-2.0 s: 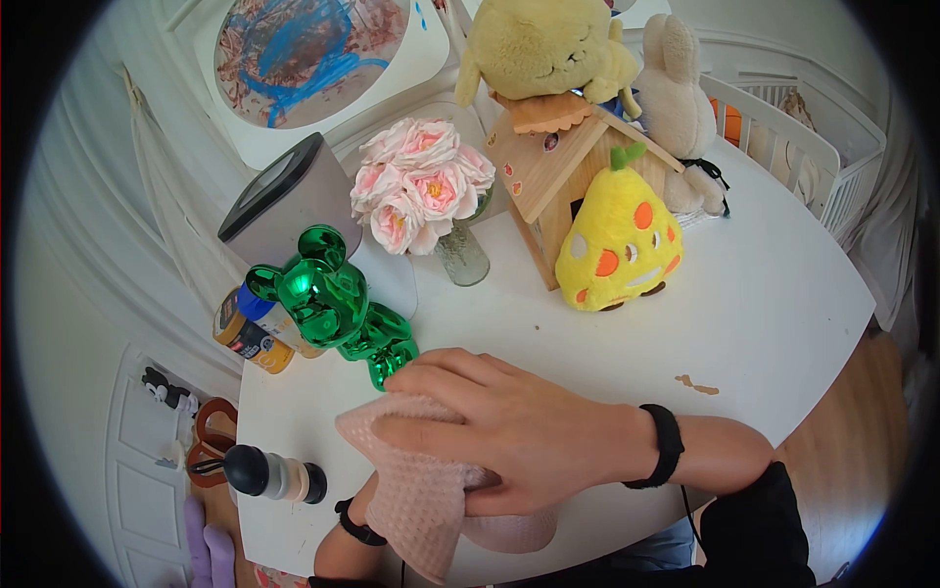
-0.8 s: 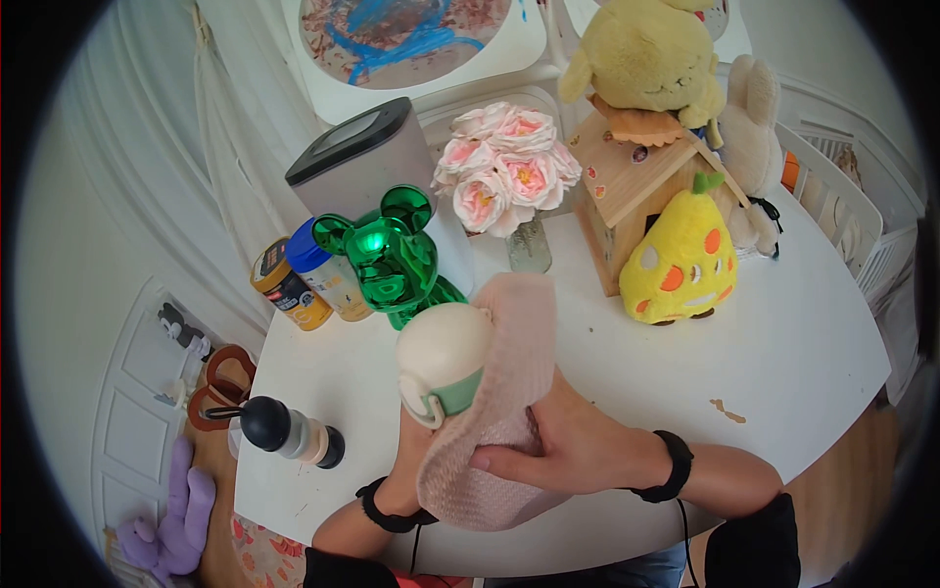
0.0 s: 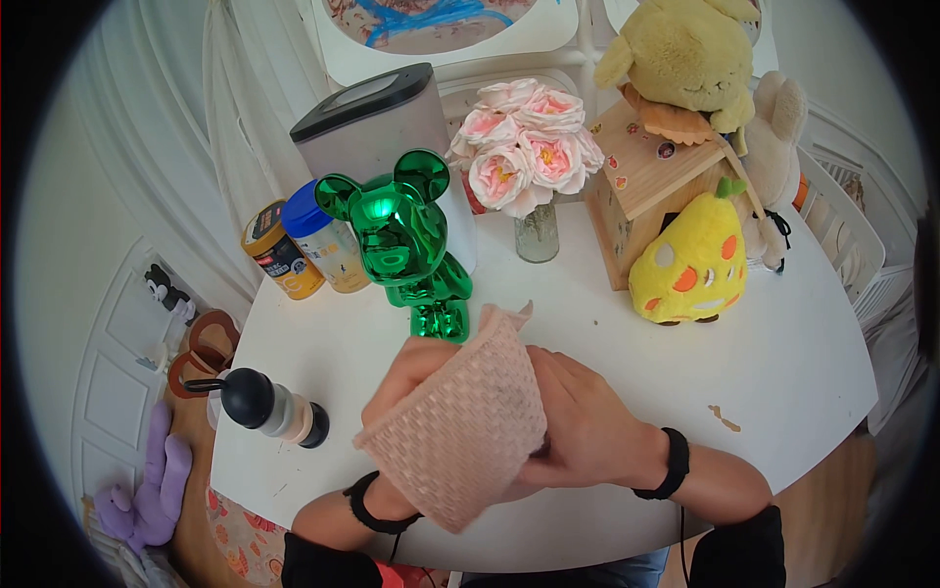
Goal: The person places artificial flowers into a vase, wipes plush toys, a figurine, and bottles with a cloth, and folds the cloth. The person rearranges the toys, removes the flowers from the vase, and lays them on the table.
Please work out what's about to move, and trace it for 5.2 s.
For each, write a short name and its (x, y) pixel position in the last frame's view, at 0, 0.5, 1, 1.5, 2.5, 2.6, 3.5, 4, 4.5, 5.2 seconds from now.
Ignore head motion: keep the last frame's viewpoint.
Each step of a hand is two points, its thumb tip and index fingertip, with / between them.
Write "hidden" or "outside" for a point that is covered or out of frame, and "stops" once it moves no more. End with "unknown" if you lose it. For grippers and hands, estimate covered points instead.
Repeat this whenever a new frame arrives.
pink waffle cloth: (458, 419) (490, 458) (464, 466) (474, 389) (474, 383) (476, 381) (549, 357) (522, 420) (495, 451) (609, 415)
clear bottle with cream and green lid: hidden hidden hidden (431, 366) (449, 370) (450, 370) (513, 410) (480, 386) (491, 367) (503, 345)
left hand: (500, 412)/(468, 354) (528, 441)/(500, 374) (508, 458)/(468, 414) (328, 357)/(324, 295) (406, 346)/(373, 291) (398, 347)/(371, 298) (465, 441)/(457, 353) (440, 420)/(443, 317) (489, 448)/(475, 398) (351, 297)/(409, 284)
right hand: (497, 458)/(503, 359) (523, 504)/(492, 416) (499, 512)/(482, 404) (508, 462)/(499, 371) (529, 418)/(530, 337) (530, 418)/(531, 334) (518, 422)/(517, 345) (559, 465)/(539, 380) (523, 491)/(503, 397) (547, 390)/(581, 290)

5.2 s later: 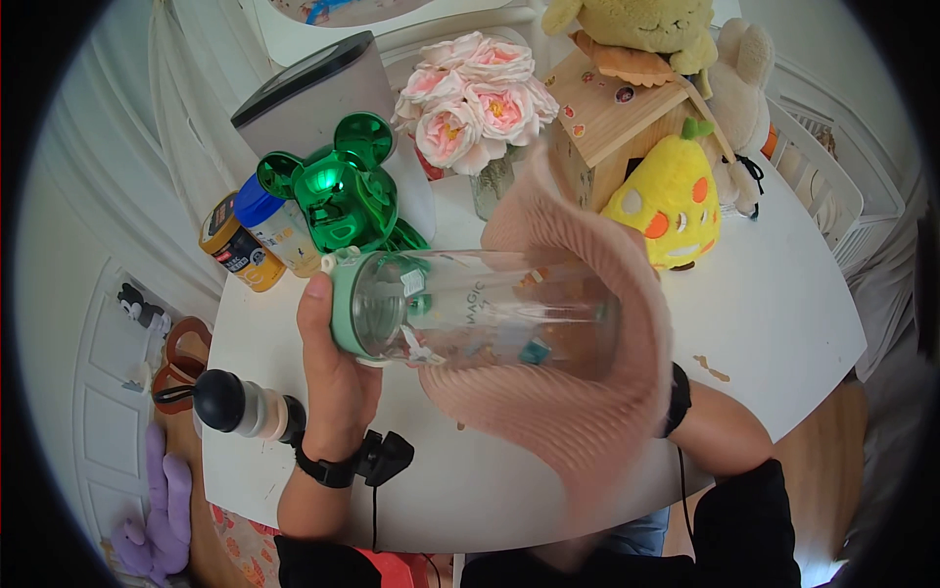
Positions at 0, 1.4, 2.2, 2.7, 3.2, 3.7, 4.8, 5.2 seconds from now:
pink waffle cloth: (587, 375) (569, 378) (564, 434) (498, 384) (474, 406) (495, 408) (508, 393) (446, 418)
clear bottle with cream and green lid: (463, 309) (465, 332) (448, 329) (437, 326) (326, 330) (417, 362) (463, 393) (364, 334)
left hand: (293, 276)/(357, 254) (464, 375)/(456, 288) (499, 415)/(484, 354) (416, 370)/(420, 296) (268, 388)/(316, 274) (413, 430)/(406, 299) (508, 419)/(456, 328) (260, 350)/(334, 274)
right hand: (516, 353)/(540, 238) (476, 445)/(497, 242) (553, 427)/(508, 368) (479, 428)/(440, 364) (445, 475)/(420, 383) (452, 460)/(437, 345) (511, 327)/(447, 342) (441, 455)/(442, 343)

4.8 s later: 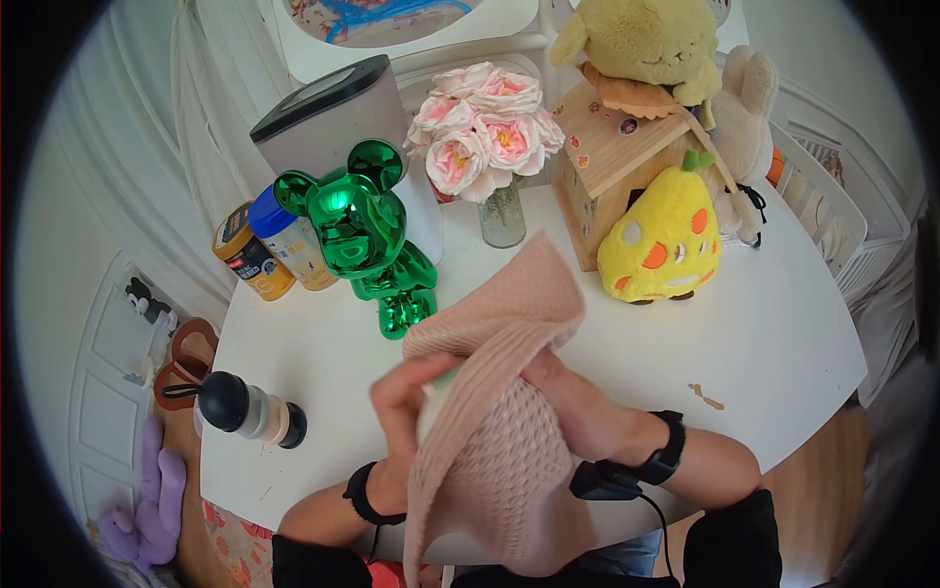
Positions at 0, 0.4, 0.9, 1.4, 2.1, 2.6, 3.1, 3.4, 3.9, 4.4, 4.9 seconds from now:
pink waffle cloth: (496, 412) (440, 433) (499, 368) (490, 393) (479, 407) (472, 418) (468, 423) (466, 425) (464, 428) (500, 383) (611, 343)
clear bottle with cream and green lid: (455, 409) (367, 349) (371, 312) (249, 300) (295, 296) stops
bottle with black dome cap and loop: (251, 410) (251, 410) (251, 410) (251, 410) (251, 410) (251, 410) (251, 410) (251, 410) (251, 410) (251, 410) (351, 425)
left hand: (498, 436)/(453, 349) (270, 357)/(342, 291) (232, 328)/(251, 244) (196, 327)/(135, 285) (291, 280)/(259, 237) (280, 277)/(255, 242) (278, 279)/(248, 241) (277, 279)/(250, 242) (265, 277)/(231, 243) (194, 410)/(148, 405) (354, 445)/(315, 382)
right hand: (501, 351)/(444, 361) (432, 467)/(440, 362) (482, 390)/(491, 287) (510, 397)/(485, 375) (498, 423)/(480, 400) (491, 435)/(476, 410) (489, 438)/(479, 416) (490, 438)/(480, 419) (490, 438)/(479, 418) (507, 368)/(484, 341) (616, 384)/(561, 305)

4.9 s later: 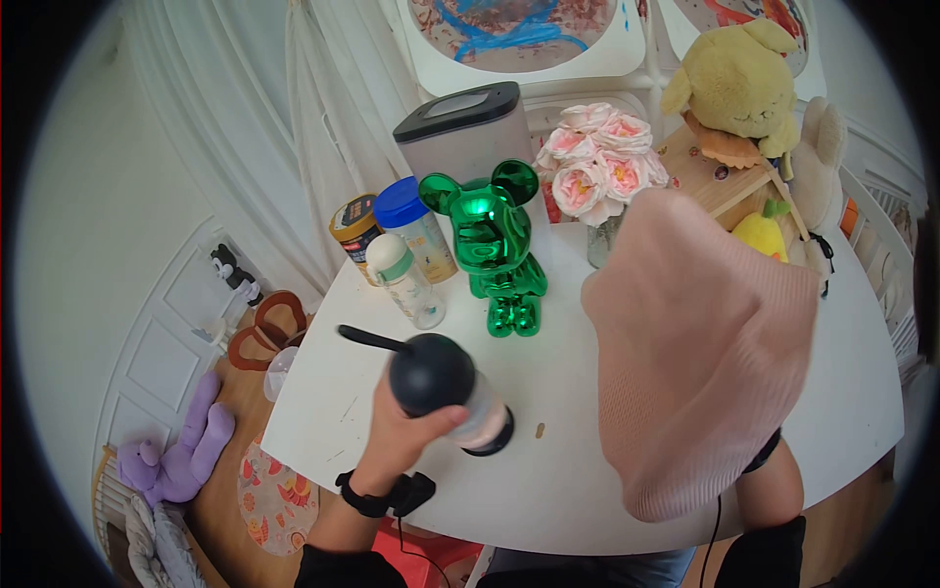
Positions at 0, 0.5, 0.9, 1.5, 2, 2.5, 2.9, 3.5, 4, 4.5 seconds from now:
pink waffle cloth: (693, 345) (583, 403) (575, 385) (612, 359) (691, 344) (578, 396) (591, 388) (579, 404) (566, 391) (552, 396)
bottle with black dome cap and loop: (457, 398) hidden hidden hidden (603, 397) (586, 389) (574, 383) (559, 401) (549, 395) (538, 389)
right hand: (694, 376)/(658, 314) (580, 385)/(585, 339) (575, 398)/(582, 333) (598, 347)/(592, 324) (742, 272)/(690, 259) (574, 408)/(562, 350) (582, 399)/(570, 342) (579, 429)/(555, 364) (566, 414)/(565, 355) (556, 433)/(579, 355)

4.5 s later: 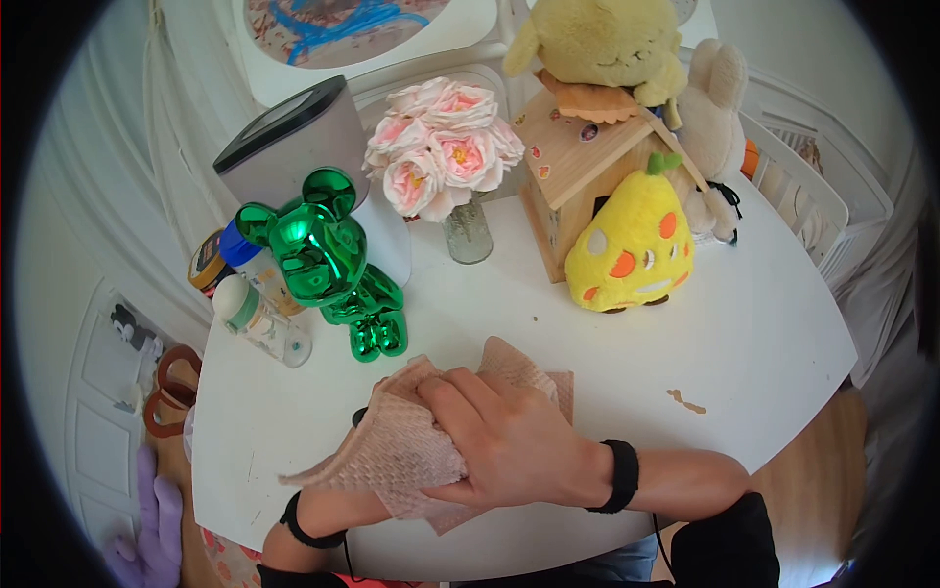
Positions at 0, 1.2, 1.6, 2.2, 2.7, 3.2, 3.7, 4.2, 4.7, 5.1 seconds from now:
pink waffle cloth: (411, 441) (433, 442) (443, 457) (426, 471) (420, 447) (425, 506) (416, 476) (436, 418) (434, 498) (425, 480)
bottle with black dome cap and loop: (397, 434) (403, 453) (411, 441) (393, 467) (391, 459) (382, 526) (387, 479) (395, 459) (392, 524) (385, 484)
left hand: (469, 465)/(460, 383) (455, 490)/(365, 389) (442, 450)/(356, 362) (413, 463)/(352, 397) (422, 459)/(362, 400) (414, 512)/(397, 488) (426, 482)/(378, 427) (432, 478)/(349, 415) (415, 490)/(378, 457) (406, 481)/(354, 430)
right hand: (431, 478)/(431, 389) (427, 483)/(418, 346) (453, 500)/(419, 408) (447, 498)/(422, 411) (443, 477)/(431, 403) (458, 543)/(408, 464) (446, 499)/(417, 413) (448, 475)/(428, 400) (464, 529)/(426, 454) (463, 521)/(423, 443)

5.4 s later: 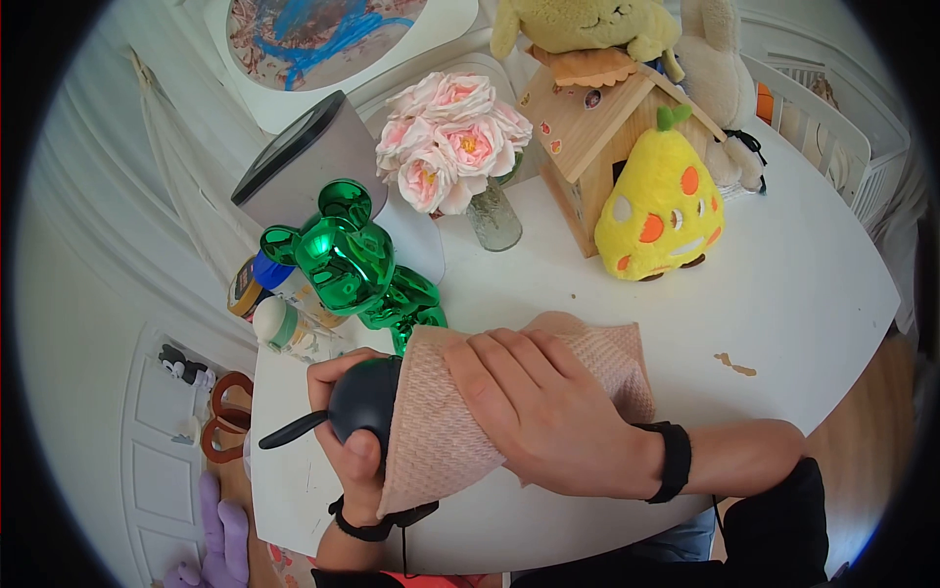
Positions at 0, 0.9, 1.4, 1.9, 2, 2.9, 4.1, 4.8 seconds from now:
pink waffle cloth: (455, 412) (504, 491) (470, 421) (500, 522) (492, 506) (516, 455) (513, 415) (540, 371)
bottle with black dome cap and loop: (419, 409) (452, 506) (432, 422) (440, 519) (435, 507) (425, 461) (400, 426) (427, 433)
left hand: (361, 445)/(358, 365) outside/(400, 472) (407, 456)/(381, 369) (404, 584)/(387, 484) (401, 582)/(407, 491) (375, 519)/(349, 397) (424, 548)/(283, 445) (471, 514)/(330, 473)
right hand: (494, 429)/(455, 348) (522, 519)/(460, 449) (474, 460)/(463, 372) (525, 564)/(450, 505) (514, 562)/(445, 505) (520, 514)/(463, 480) (488, 354)/(454, 379) (497, 358)/(484, 345)

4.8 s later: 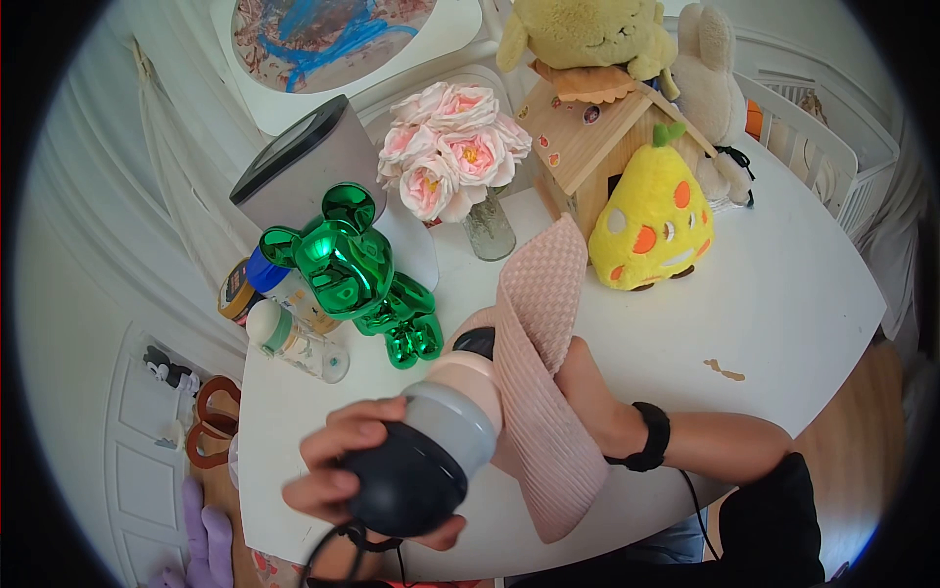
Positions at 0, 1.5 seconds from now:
pink waffle cloth: (540, 375) (458, 470)
bottle with black dome cap and loop: (438, 434) (425, 457)
left hand: (480, 514)/(340, 475) (428, 499)/(412, 432)
right hand: (499, 362)/(485, 350) (452, 533)/(435, 404)

